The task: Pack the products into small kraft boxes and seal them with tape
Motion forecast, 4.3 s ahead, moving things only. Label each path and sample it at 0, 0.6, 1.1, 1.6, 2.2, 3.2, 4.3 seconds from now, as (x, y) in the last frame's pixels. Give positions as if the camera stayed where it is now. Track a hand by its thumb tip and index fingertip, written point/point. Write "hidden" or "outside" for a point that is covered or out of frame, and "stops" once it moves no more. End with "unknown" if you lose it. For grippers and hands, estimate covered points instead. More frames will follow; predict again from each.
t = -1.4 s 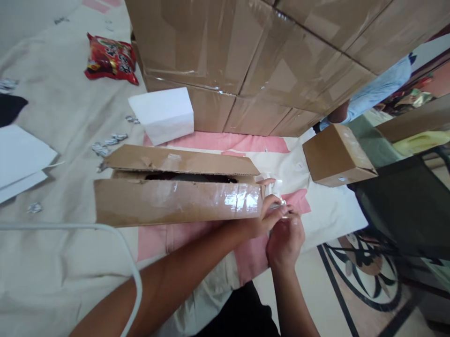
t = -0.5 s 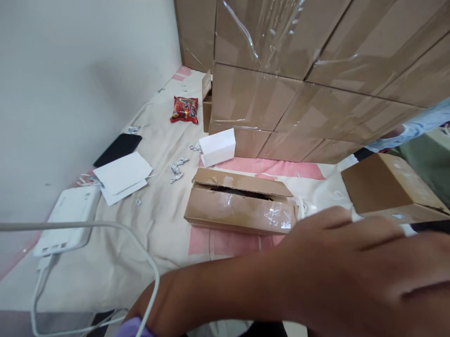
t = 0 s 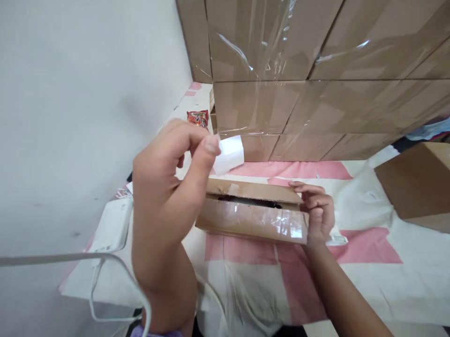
white sticker sheet: (230, 154) (230, 154) (230, 154) (230, 154) (230, 154) (230, 154) (232, 168)
piece of clear tape: (220, 148) (225, 196) (220, 198) (229, 202) stops
left hand: (213, 139)/(220, 159) (219, 198)/(217, 203) (216, 200)/(213, 201) (225, 205)/(225, 203) (233, 204)/(230, 202) (236, 186)/(230, 188) (225, 168)/(226, 169)
right hand: (321, 206)/(309, 204) (291, 209)/(292, 189) (292, 210)/(279, 203) stops

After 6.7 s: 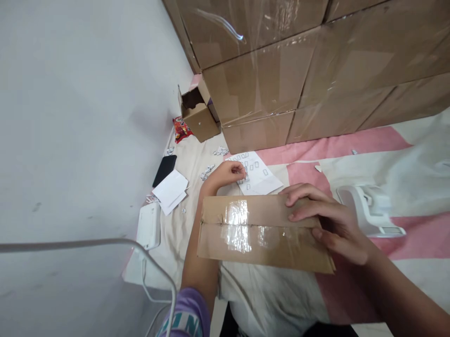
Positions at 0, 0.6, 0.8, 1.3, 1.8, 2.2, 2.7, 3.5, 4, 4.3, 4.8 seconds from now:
kraft cardboard box: (263, 231) (266, 234) (273, 243) (292, 263) (282, 247) (236, 238) (234, 237) (232, 239) (230, 244) (230, 246) (231, 250)
small label sticker: (245, 173) (252, 184) (278, 209) (312, 224) (315, 214) (304, 223) (281, 250) (275, 244) (275, 248) hidden hidden
piece of clear tape: (238, 225) (240, 243) (248, 257) hidden hidden hidden hidden hidden hidden hidden hidden
left hand: (245, 177)/(244, 178) (245, 177)/(242, 177) (265, 202)/(272, 198) (302, 229)/(309, 229) (266, 241)/(256, 202) (221, 227)/(213, 200) (221, 228)/(213, 204) (220, 228)/(216, 207) (220, 231)/(218, 209) (221, 233)/(218, 210) (222, 236)/(220, 211)
right hand: (309, 230)/(294, 223) (317, 235)/(298, 212) (320, 241)/(306, 213) (313, 226)/(316, 223) (316, 215)/(319, 219) (306, 222)/(304, 225) (281, 251)/(289, 255) (281, 259)/(268, 244) (284, 267)/(269, 247) (285, 262)/(269, 236) (284, 259)/(271, 229)

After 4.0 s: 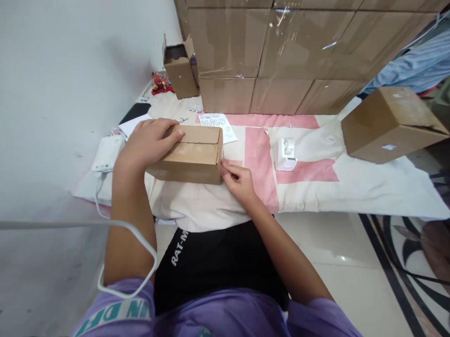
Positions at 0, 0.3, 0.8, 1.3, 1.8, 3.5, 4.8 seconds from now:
kraft cardboard box: (188, 154) (188, 155) (189, 157) (190, 156) (189, 157) (421, 185) hidden
left hand: (182, 132)/(184, 129) (183, 132)/(184, 129) (182, 133)/(185, 128) (182, 134)/(185, 129) (183, 134)/(186, 130) (177, 144)/(177, 144) (164, 137)/(166, 138)
right hand: (225, 173)/(218, 164) (226, 170)/(220, 159) (226, 170)/(222, 156) (228, 173)/(221, 167) (228, 173)/(223, 155) (385, 219)/(441, 215) unknown

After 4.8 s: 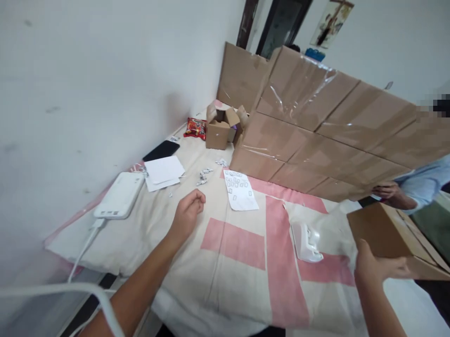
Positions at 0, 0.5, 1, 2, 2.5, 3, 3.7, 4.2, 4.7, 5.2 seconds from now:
kraft cardboard box: (220, 129) (221, 127) (214, 110) (261, 218) (265, 247) (287, 275) (294, 265) (288, 268) (288, 263) (285, 258)
red snack bag: (196, 128) (198, 127) (193, 121) (246, 296) outside (335, 256) (282, 247) (314, 262) (287, 261) (287, 261)
left hand: (200, 203)/(201, 203) (194, 127)/(190, 128) (195, 124)/(196, 122) (236, 307)/(247, 283) outside/(217, 321) outside/(301, 236) (279, 257)/(280, 238) (307, 272)/(303, 253) (287, 268)/(276, 239) (280, 290)/(263, 227)

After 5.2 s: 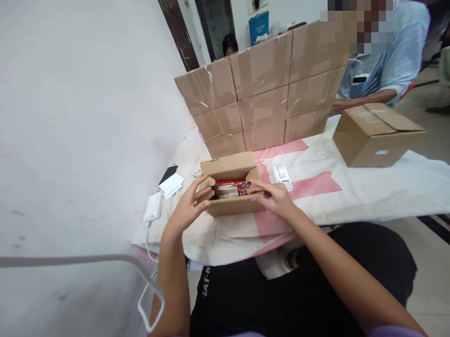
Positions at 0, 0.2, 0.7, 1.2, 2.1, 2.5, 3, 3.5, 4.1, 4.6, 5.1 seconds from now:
kraft cardboard box: (231, 187) (230, 188) (232, 187) (234, 191) (235, 176) (235, 175) (228, 177) stops
left hand: (213, 198)/(207, 176) (208, 192)/(201, 171) (207, 188)/(193, 165) (205, 187)/(207, 172) (234, 185)/(229, 168) (234, 184)/(231, 167) (277, 199)/(276, 180) (291, 187)/(282, 163) (294, 188)/(276, 162) (291, 187)/(277, 162) (287, 187)/(277, 163)
right hand: (254, 195)/(249, 181) (255, 184)/(263, 160) (253, 184)/(263, 157) (253, 183)/(254, 162) (300, 161)/(291, 177) (293, 163)/(286, 179) (288, 163)/(282, 178) (286, 160)/(281, 173) (284, 163)/(282, 172) (290, 180)/(289, 188) (286, 182)/(292, 193)

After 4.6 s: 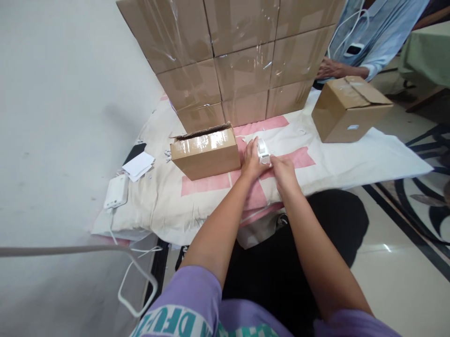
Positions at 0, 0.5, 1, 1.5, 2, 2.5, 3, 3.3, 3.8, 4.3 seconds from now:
right hand: (269, 155)/(268, 162) (266, 157)/(271, 167) (265, 158)/(277, 169) stops

